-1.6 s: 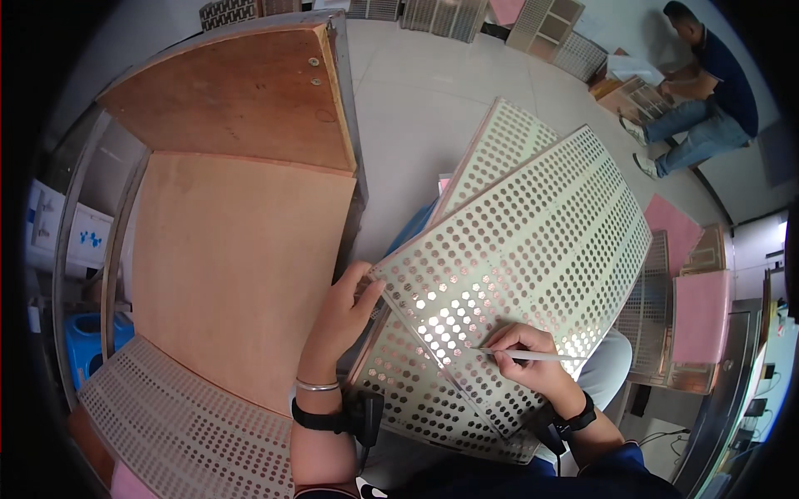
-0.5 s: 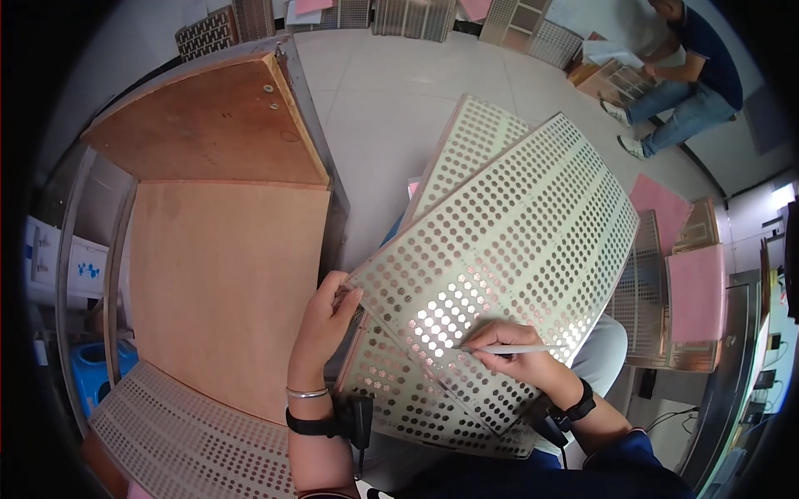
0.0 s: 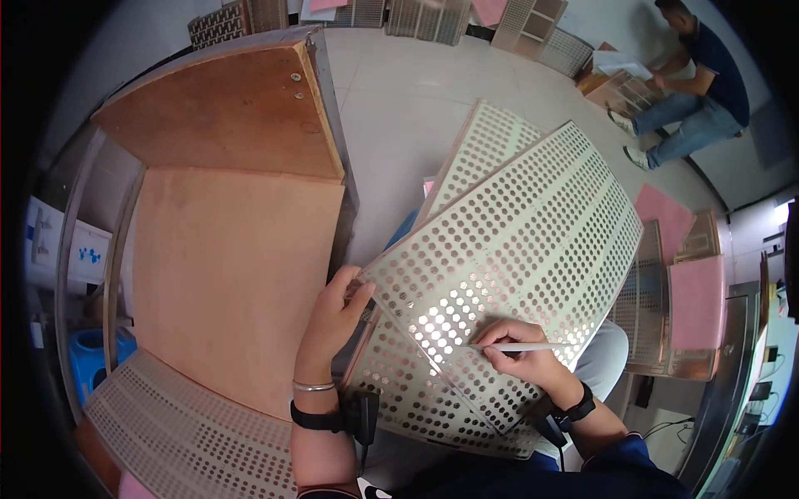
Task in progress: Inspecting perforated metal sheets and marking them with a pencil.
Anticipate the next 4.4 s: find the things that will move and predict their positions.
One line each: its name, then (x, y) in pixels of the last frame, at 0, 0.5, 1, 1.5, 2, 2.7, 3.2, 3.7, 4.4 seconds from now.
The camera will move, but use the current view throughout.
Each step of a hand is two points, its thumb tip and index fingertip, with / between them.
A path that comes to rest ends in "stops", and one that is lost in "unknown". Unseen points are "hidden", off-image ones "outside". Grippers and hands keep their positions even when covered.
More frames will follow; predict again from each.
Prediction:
white pen-like tool: (518, 347) (518, 347) (524, 348) (530, 329) (492, 323) (523, 350) (516, 363) stops
left hand: (370, 286)/(367, 287) (373, 286)/(370, 280) (372, 285)/(369, 279) (370, 280)/(368, 254) (421, 329)/(423, 316) (375, 286)/(377, 293) (370, 279)/(369, 265) stops
right hand: (485, 351)/(483, 345) (484, 350)/(485, 346) (490, 357)/(492, 353) (506, 333)/(500, 330) (449, 329)/(438, 322) (493, 349)/(492, 342) (483, 360)/(491, 357) stops

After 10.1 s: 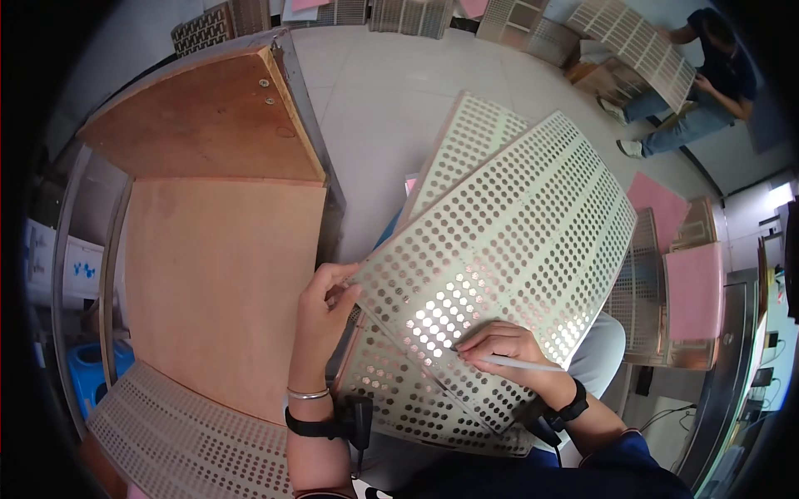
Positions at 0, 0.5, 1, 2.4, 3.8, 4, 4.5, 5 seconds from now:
white pen-like tool: (509, 362) (511, 364) (505, 379) (506, 380) (507, 370) stops

